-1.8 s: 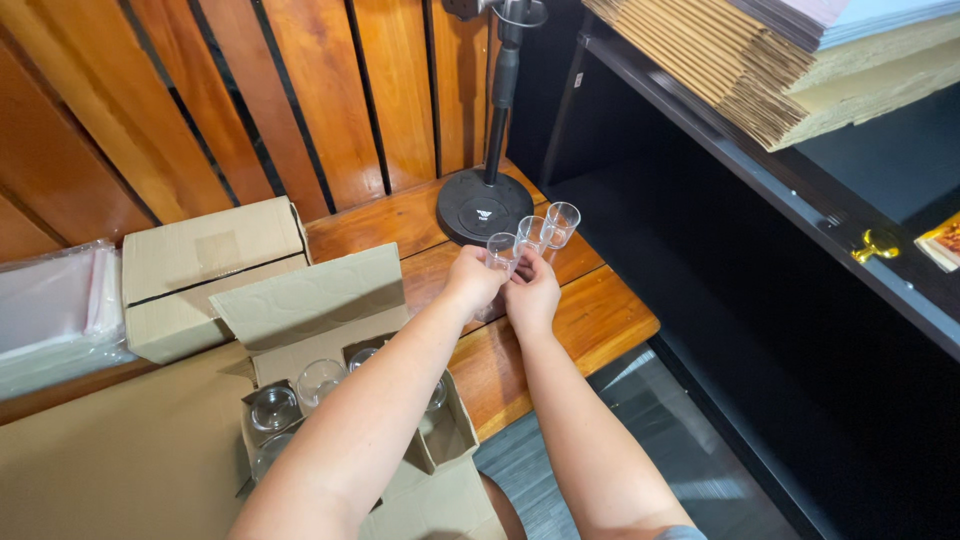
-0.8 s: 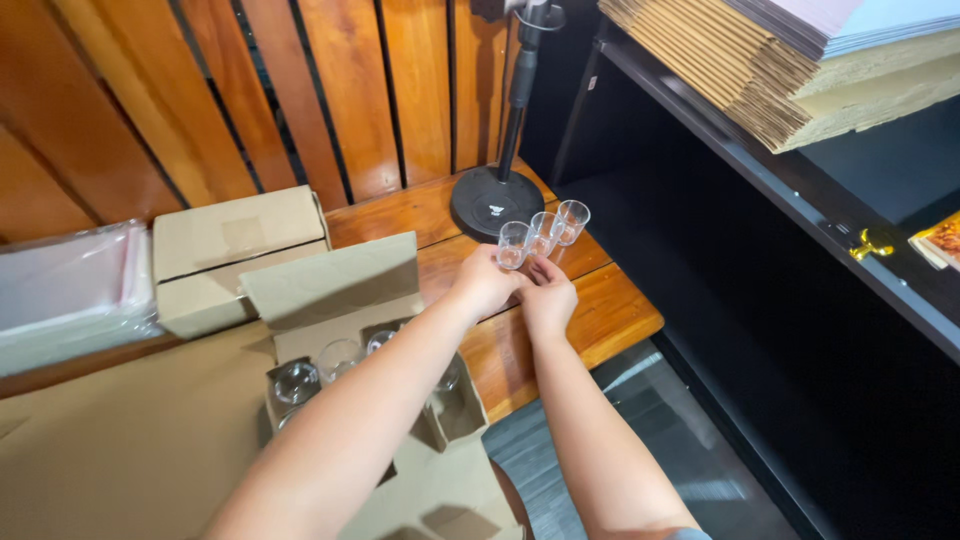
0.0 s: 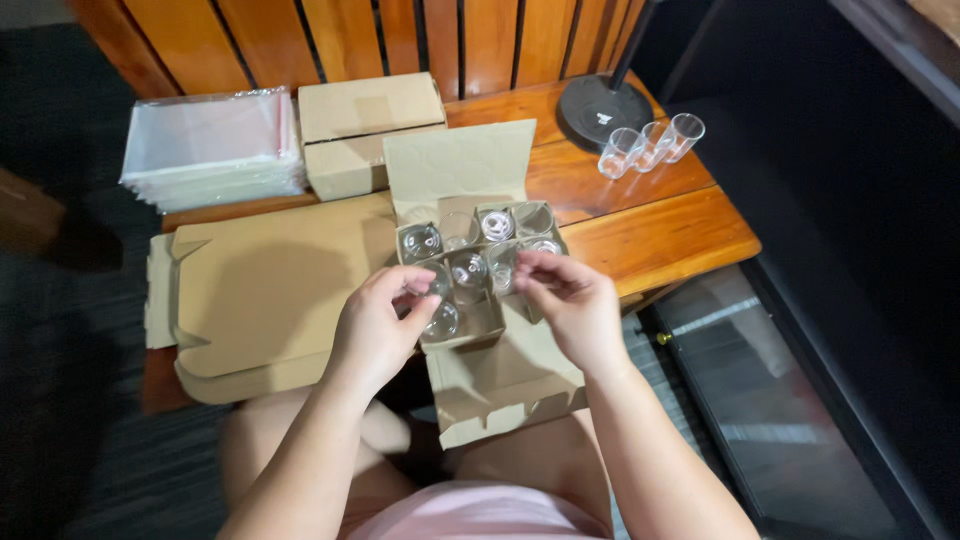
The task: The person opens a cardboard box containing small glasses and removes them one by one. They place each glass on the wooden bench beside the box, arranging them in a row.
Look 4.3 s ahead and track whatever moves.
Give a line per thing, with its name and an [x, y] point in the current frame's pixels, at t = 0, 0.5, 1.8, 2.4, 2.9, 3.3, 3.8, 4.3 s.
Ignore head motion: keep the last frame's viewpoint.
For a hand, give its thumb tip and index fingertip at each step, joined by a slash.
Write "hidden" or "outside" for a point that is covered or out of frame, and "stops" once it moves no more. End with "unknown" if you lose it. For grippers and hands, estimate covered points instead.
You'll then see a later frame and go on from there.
small clear glass: [439, 320] [437, 318] [441, 315] [441, 315] [441, 316] [441, 316] [439, 314] [453, 296]
left hand: [434, 300]/[432, 279] [425, 330]/[421, 309] [430, 333]/[425, 306] [430, 333]/[425, 307] [429, 332]/[425, 307] [426, 334]/[423, 306] [422, 333]/[422, 300] [433, 307]/[429, 268]
right hand: [512, 283]/[519, 257] [457, 328]/[455, 293] [445, 335]/[455, 296] [446, 336]/[454, 297] [440, 336]/[455, 297] [438, 338]/[456, 298] [435, 334]/[453, 296] [463, 313]/[484, 266]

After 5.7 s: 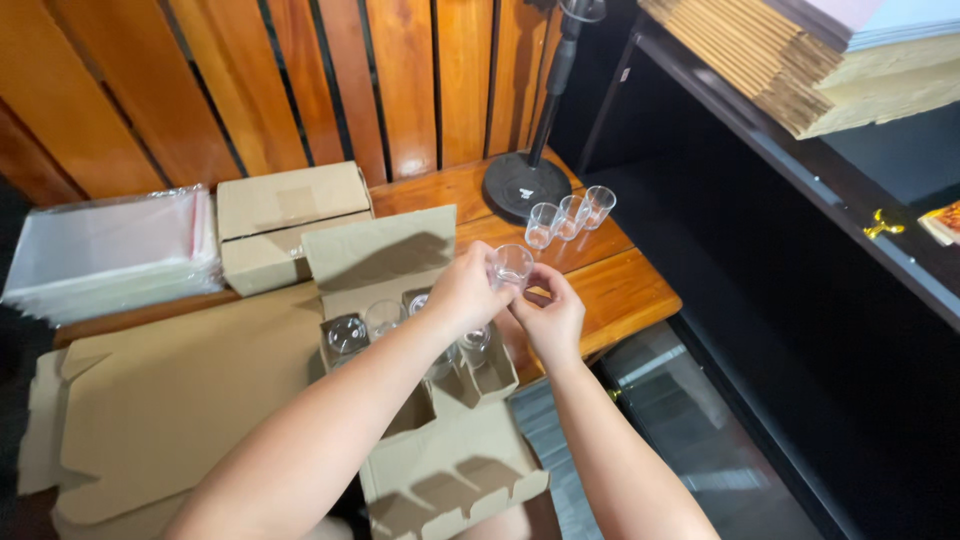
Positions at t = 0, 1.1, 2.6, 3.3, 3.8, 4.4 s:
small clear glass: [509, 270] [510, 235] stops
left hand: [513, 292]/[493, 261] [519, 246]/[500, 228] [463, 331]/[464, 313] [468, 348]/[463, 323] stops
right hand: [508, 293]/[528, 266] [511, 248]/[530, 235] [499, 332]/[505, 307] [471, 361]/[486, 320] stops

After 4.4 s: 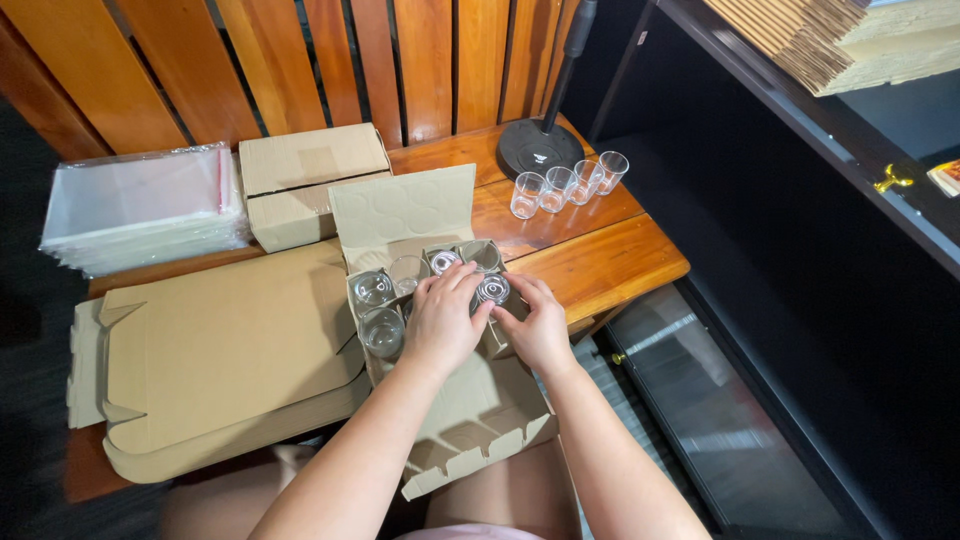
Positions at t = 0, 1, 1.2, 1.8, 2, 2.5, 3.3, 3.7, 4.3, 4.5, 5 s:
small clear glass: [492, 291] [493, 290] [493, 292] [493, 290] [494, 291] [519, 279] [622, 252] [620, 238] [631, 202] [632, 199] [632, 194]
left hand: [490, 306]/[483, 278] [491, 306]/[482, 279] [491, 307]/[482, 279] [490, 306]/[481, 279] [491, 304]/[481, 279] [500, 280]/[510, 261] [632, 260]/[604, 258] [632, 256]/[606, 234] [636, 223]/[620, 204] [642, 222]/[625, 200] [634, 213]/[617, 194]
right hand: [493, 311]/[504, 274] [492, 311]/[505, 274] [492, 311]/[505, 274] [490, 314]/[501, 277] [492, 312]/[503, 276] [509, 295]/[528, 263] [615, 274]/[649, 247] [616, 259]/[644, 239] [620, 217]/[643, 202] [619, 213]/[642, 198] [618, 206]/[641, 194]

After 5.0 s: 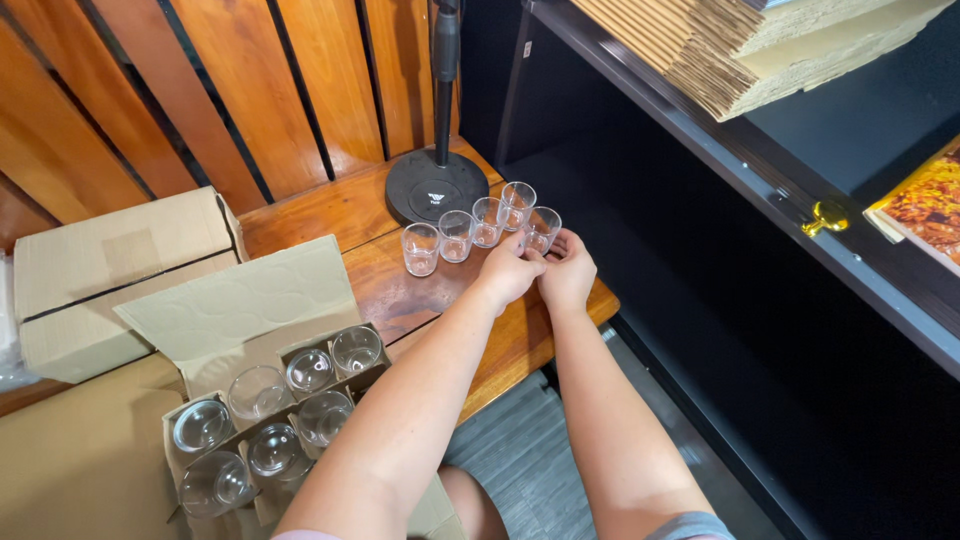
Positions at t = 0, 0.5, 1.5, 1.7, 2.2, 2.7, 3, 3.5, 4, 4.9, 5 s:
left hand: [542, 257]/[524, 232] [553, 276]/[552, 269] [295, 463]/[282, 421] [297, 462]/[284, 419] [305, 452]/[289, 411] [307, 452]/[291, 413] [308, 452]/[289, 413] [306, 453]/[288, 413] [308, 453]/[290, 412] [320, 454]/[298, 397] [326, 453]/[301, 390]
right hand: [523, 250]/[548, 231] [532, 261]/[561, 236] [337, 447]/[343, 390] [325, 462]/[331, 398] [327, 459]/[331, 398] [331, 458]/[333, 396] [332, 457]/[331, 395] [328, 459]/[331, 399] [323, 466]/[328, 396] [321, 462]/[344, 385] [324, 457]/[354, 381]

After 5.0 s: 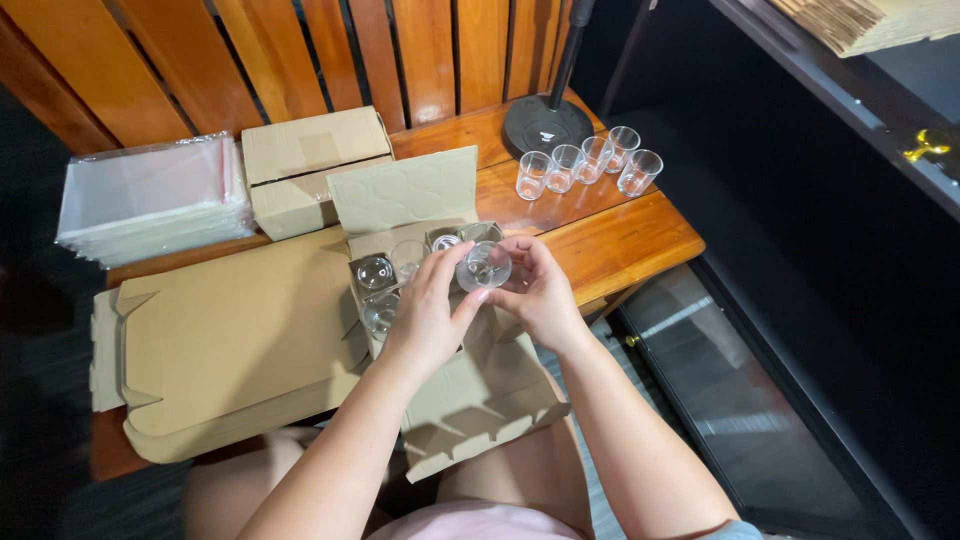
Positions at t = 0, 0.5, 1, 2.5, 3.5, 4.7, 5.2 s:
small clear glass: [485, 267] [540, 250] [587, 233] [614, 178] stops
left hand: [483, 289]/[471, 242] [547, 275]/[533, 223] [594, 249]/[590, 204] [624, 191]/[601, 175] [538, 234]/[536, 213] [408, 303]/[403, 285] [407, 301]/[403, 285]
right hand: [476, 297]/[500, 249] [531, 272]/[562, 230] [580, 248]/[618, 219] [604, 186]/[638, 177] [586, 219]/[603, 212] [418, 318]/[422, 276] [420, 320]/[422, 278]

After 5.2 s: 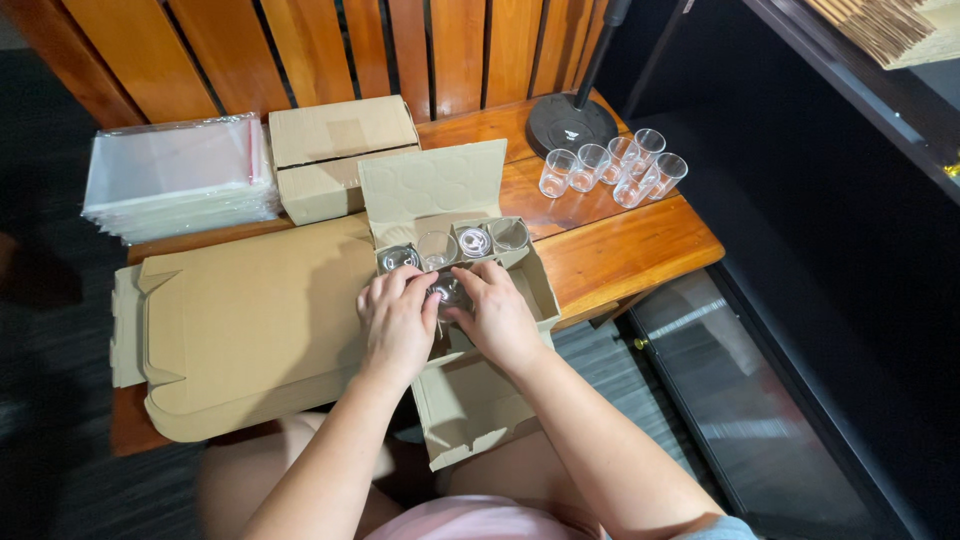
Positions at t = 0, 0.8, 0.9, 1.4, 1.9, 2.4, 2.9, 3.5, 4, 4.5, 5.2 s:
small clear glass: [447, 291] [447, 291] [447, 291] [447, 290] [451, 289] [461, 282] [524, 268] [577, 250] [604, 211] [607, 188] [608, 185]
left hand: [438, 296]/[435, 279] [439, 297]/[434, 279] [439, 297]/[435, 279] [439, 298]/[434, 279] [436, 293]/[435, 279] [435, 279]/[445, 265] [521, 258]/[528, 279] [607, 270]/[576, 225] [615, 226]/[597, 190] [618, 215]/[591, 190] [628, 210]/[604, 190]
right hand: [450, 316]/[455, 274] [452, 316]/[455, 273] [453, 315]/[456, 272] [453, 316]/[456, 273] [449, 320]/[455, 273] [451, 309]/[470, 262] [516, 295]/[556, 248] [574, 273]/[606, 239] [595, 227]/[627, 202] [607, 209]/[625, 188] [610, 210]/[622, 191]

